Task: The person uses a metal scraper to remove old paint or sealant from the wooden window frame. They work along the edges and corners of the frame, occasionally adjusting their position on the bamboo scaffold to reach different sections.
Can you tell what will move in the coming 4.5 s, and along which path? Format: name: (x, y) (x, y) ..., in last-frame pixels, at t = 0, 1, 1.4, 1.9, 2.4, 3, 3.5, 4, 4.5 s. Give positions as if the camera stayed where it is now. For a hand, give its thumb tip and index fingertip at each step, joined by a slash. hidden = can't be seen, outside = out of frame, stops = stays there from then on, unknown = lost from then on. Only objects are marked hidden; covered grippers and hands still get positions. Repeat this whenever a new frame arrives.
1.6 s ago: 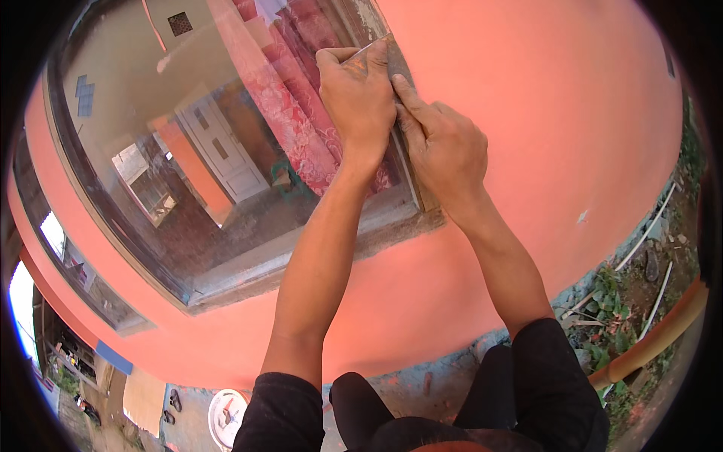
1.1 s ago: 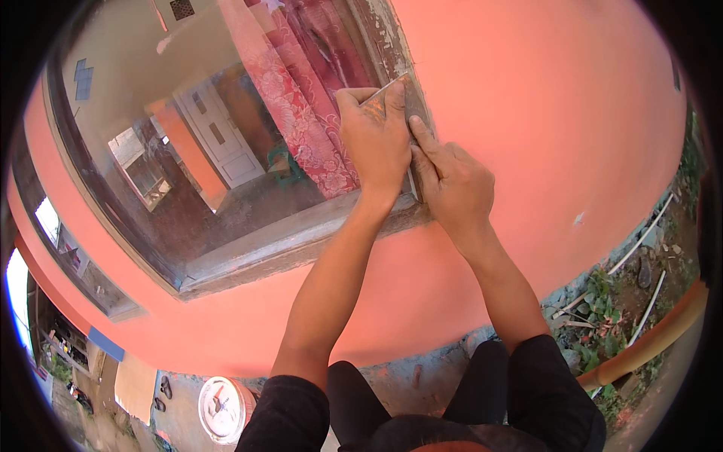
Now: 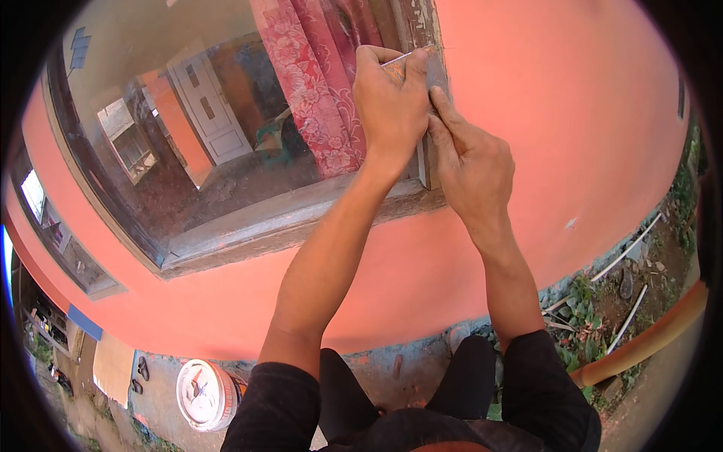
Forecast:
metal scraper with orange handle: (434, 81) (446, 118) (442, 109) (433, 106) (424, 87) (425, 79) (423, 76) (424, 67) (422, 73)
folded piece of sandpaper: hidden hidden (524, 307) (471, 146) hidden hidden hidden hidden hidden
left hand: (424, 52)/(398, 62) (429, 40)/(405, 50) (431, 45)/(404, 53) (422, 39)/(398, 49) (411, 55)/(404, 81) (413, 49)/(417, 68) (411, 47)/(417, 64) stops
right hand: (437, 120)/(438, 94) (515, 369)/(520, 364) (519, 304)/(522, 302) (440, 141)/(459, 106) (419, 122)/(425, 77) (419, 101)/(426, 65) (420, 98)/(427, 63) (418, 90)/(427, 59) (425, 95)/(425, 57)

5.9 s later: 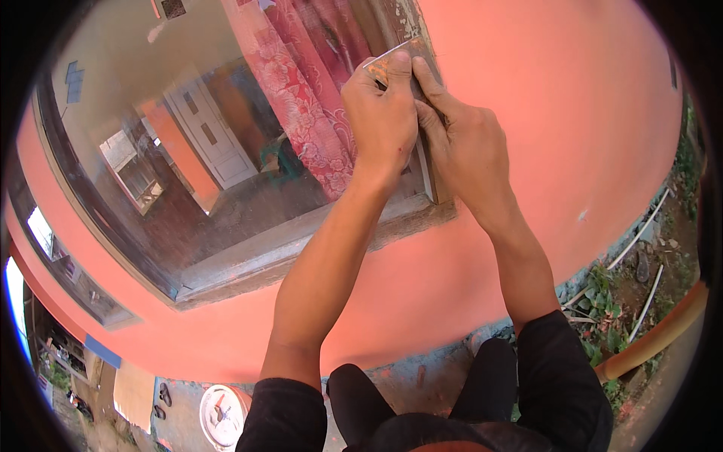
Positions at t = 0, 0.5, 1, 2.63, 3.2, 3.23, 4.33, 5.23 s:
metal scraper with orange handle: (416, 81) (415, 89) (418, 87) (425, 92) (425, 107) (424, 105) (424, 97) (427, 106)
folded piece of sandpaper: hidden hidden hidden (454, 125) (453, 138) (453, 133) (452, 131) (456, 140)
left hand: (401, 54)/(408, 72) (401, 56)/(408, 72) (404, 61)/(409, 76) (409, 64)/(415, 80) (410, 68)/(411, 77) (409, 70)/(410, 79) (408, 69)/(415, 87) (412, 78)/(416, 93)
right hand: (413, 105)/(415, 69) (416, 108)/(418, 75) (420, 112)/(419, 74) (424, 109)/(422, 74) (423, 116)/(423, 80) (421, 118)/(421, 83) (420, 116)/(423, 81) (431, 129)/(430, 86)

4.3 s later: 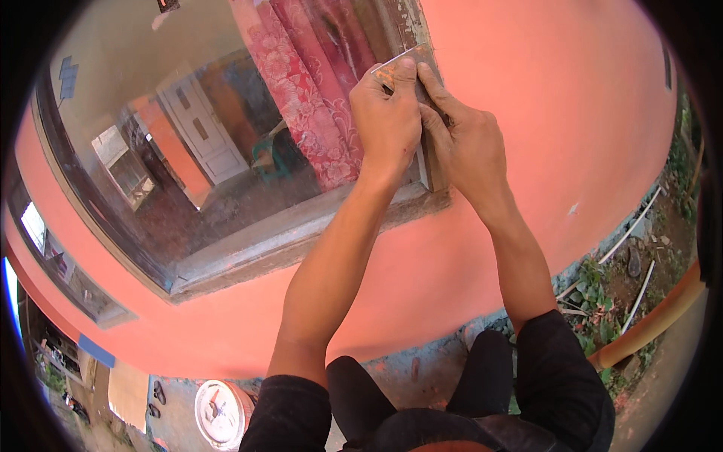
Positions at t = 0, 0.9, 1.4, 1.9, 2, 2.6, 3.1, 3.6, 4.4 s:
metal scraper with orange handle: (421, 88) (424, 97) (421, 89) (427, 97) (423, 91) (426, 103) (426, 102) (405, 153) hidden
folded piece of sandpaper: (448, 121) (452, 130) (448, 118) (455, 128) (452, 120) (454, 133) (452, 133) (479, 138) (448, 105)
left hand: (407, 61)/(413, 79) (411, 70)/(414, 84) (408, 58)/(414, 76) (413, 65)/(415, 82) (410, 59)/(416, 76) (412, 73)/(416, 88) (415, 71)/(415, 83) (372, 113)/(386, 138) (383, 265)/(372, 258)
right hand: (418, 106)/(421, 73) (428, 119)/(428, 78) (418, 104)/(420, 68) (423, 111)/(424, 76) (421, 105)/(421, 70) (423, 117)/(425, 81) (423, 119)/(425, 83) (457, 142)/(481, 96) (437, 101)/(449, 96)

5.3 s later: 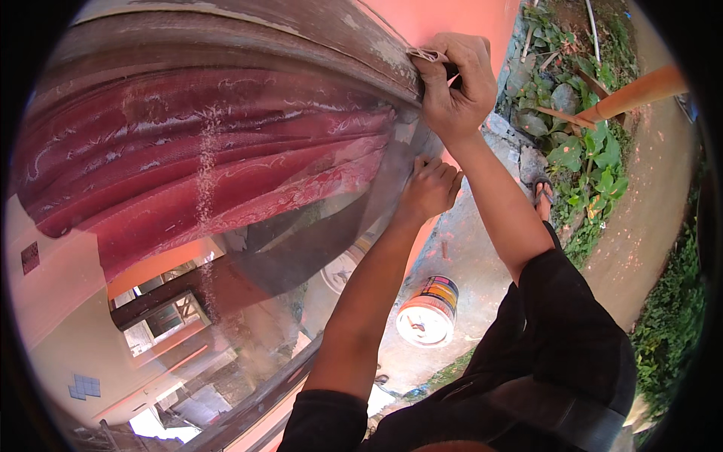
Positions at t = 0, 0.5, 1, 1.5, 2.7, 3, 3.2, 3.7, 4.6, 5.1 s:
metal scraper with orange handle: hidden hidden hidden hidden hidden hidden hidden hidden (436, 98) (417, 87)
folded piece of sandpaper: (433, 59) (456, 89) (455, 86) (441, 73) hidden hidden hidden hidden (495, 114) (486, 112)
left hand: (458, 179)/(452, 182) (460, 174)/(452, 180) (459, 174)/(452, 177) (461, 175)/(452, 180) (455, 178)/(451, 183) (443, 251)/(433, 255) (458, 232)/(448, 235) (494, 177)/(481, 183) (427, 100)/(426, 119) (410, 90)/(413, 105)
right hand: (415, 51)/(425, 45) (443, 78)/(448, 72) (444, 81)/(450, 74) (425, 66)/(433, 57) (629, 218)/(632, 218) (649, 224)/(652, 222) (649, 256)/(647, 258) (607, 293)/(601, 296) (457, 135)/(422, 58) (436, 123)/(410, 67)

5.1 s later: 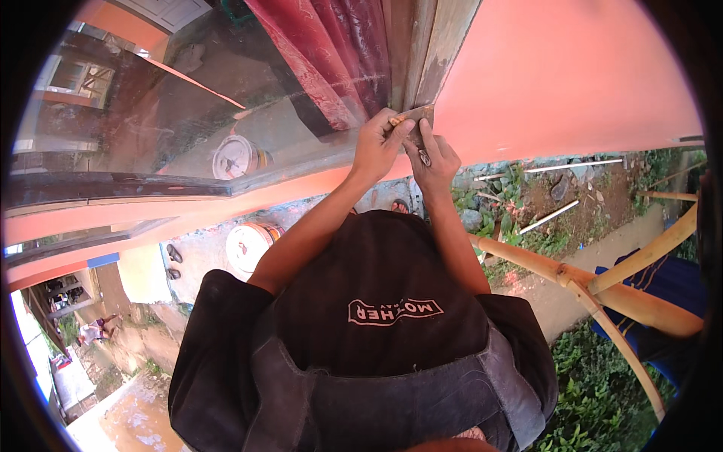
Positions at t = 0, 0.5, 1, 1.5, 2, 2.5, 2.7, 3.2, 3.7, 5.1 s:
metal scraper with orange handle: (415, 124) (409, 121) (410, 121) (410, 102) (410, 105) (413, 112) (410, 114) (406, 106) (406, 104) (414, 108)
folded piece of sandpaper: (424, 157) (420, 150) (420, 149) (419, 131) (418, 137) (419, 142) (416, 143) (412, 134) (413, 133) (420, 139)
left hand: (412, 123)/(406, 126) (409, 117)/(407, 116) (407, 118)/(405, 123) (407, 106)/(405, 110) (408, 106)/(406, 103) (412, 110)/(408, 108) (411, 113)/(405, 115) (407, 109)/(402, 112) (408, 107)/(400, 114) (413, 110)/(404, 117)
right hand: (403, 140)/(422, 118) (399, 136)/(420, 111) (397, 137)/(419, 107) (397, 126)/(418, 98) (396, 124)/(415, 98) (396, 129)/(418, 104) (393, 130)/(416, 105) (389, 129)/(413, 102) (390, 127)/(413, 100) (394, 129)/(418, 102)

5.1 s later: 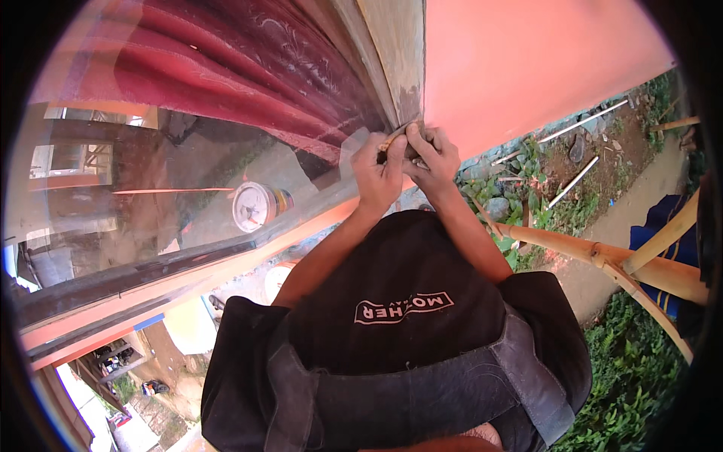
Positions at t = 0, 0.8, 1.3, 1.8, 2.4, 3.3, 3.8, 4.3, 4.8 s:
metal scraper with orange handle: (403, 131) (403, 127) (405, 133) (404, 130) (401, 120) (406, 129) (404, 122) (402, 119) (398, 111)
folded piece of sandpaper: (418, 163) (420, 157) (422, 160) (422, 158) (421, 151) (426, 160) (423, 151) (425, 149) (420, 144)
left hand: (401, 135)/(396, 144) (401, 132)/(396, 137) (403, 133)/(397, 138) (402, 133)/(396, 140) (401, 126)/(396, 131) (402, 128)/(399, 130) (403, 126)/(398, 129) (401, 122)/(396, 127) (395, 122)/(392, 125)
right hand: (389, 158)/(405, 124) (388, 153)/(404, 117) (391, 152)/(405, 120) (391, 150)/(405, 119) (390, 144)/(404, 110) (391, 147)/(405, 114) (390, 143)/(402, 111) (391, 141)/(402, 106) (389, 137)/(398, 101)

